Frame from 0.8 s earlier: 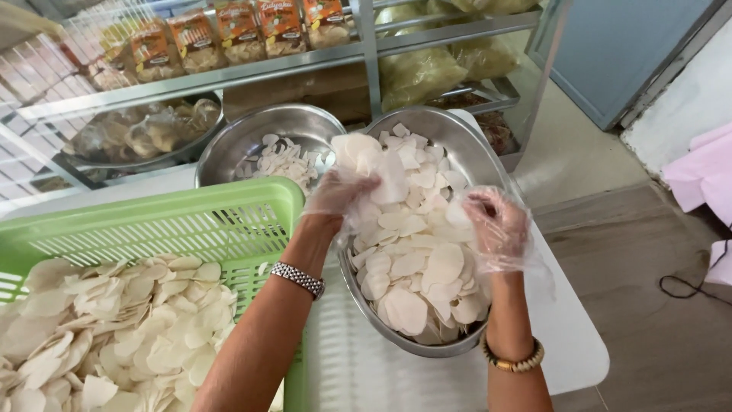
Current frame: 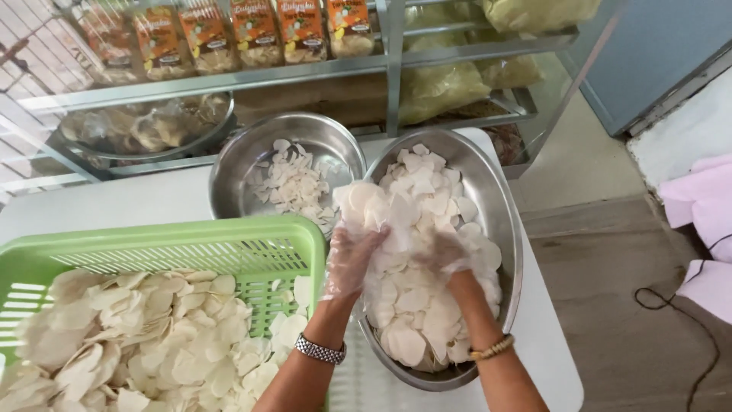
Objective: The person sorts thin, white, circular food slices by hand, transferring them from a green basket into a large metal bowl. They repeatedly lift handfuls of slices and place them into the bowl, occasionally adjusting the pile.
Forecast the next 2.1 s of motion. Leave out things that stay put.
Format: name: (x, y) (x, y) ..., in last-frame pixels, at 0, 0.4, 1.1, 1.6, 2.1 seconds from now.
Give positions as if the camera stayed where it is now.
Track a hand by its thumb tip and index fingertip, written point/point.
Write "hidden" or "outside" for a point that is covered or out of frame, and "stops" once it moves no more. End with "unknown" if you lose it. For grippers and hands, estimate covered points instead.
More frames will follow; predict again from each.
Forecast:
handful of thin white slices: (371, 208) (350, 204) (342, 197) (357, 199) outside
left hand: (387, 228)/(381, 218) (378, 210)/(368, 210) (371, 188)/(355, 192) (380, 198)/(365, 203) (7, 347)/outside
right hand: (419, 247)/(428, 229) (448, 274)/(452, 266) (386, 254)/(401, 240) (410, 246)/(417, 238) (249, 298)/(254, 291)

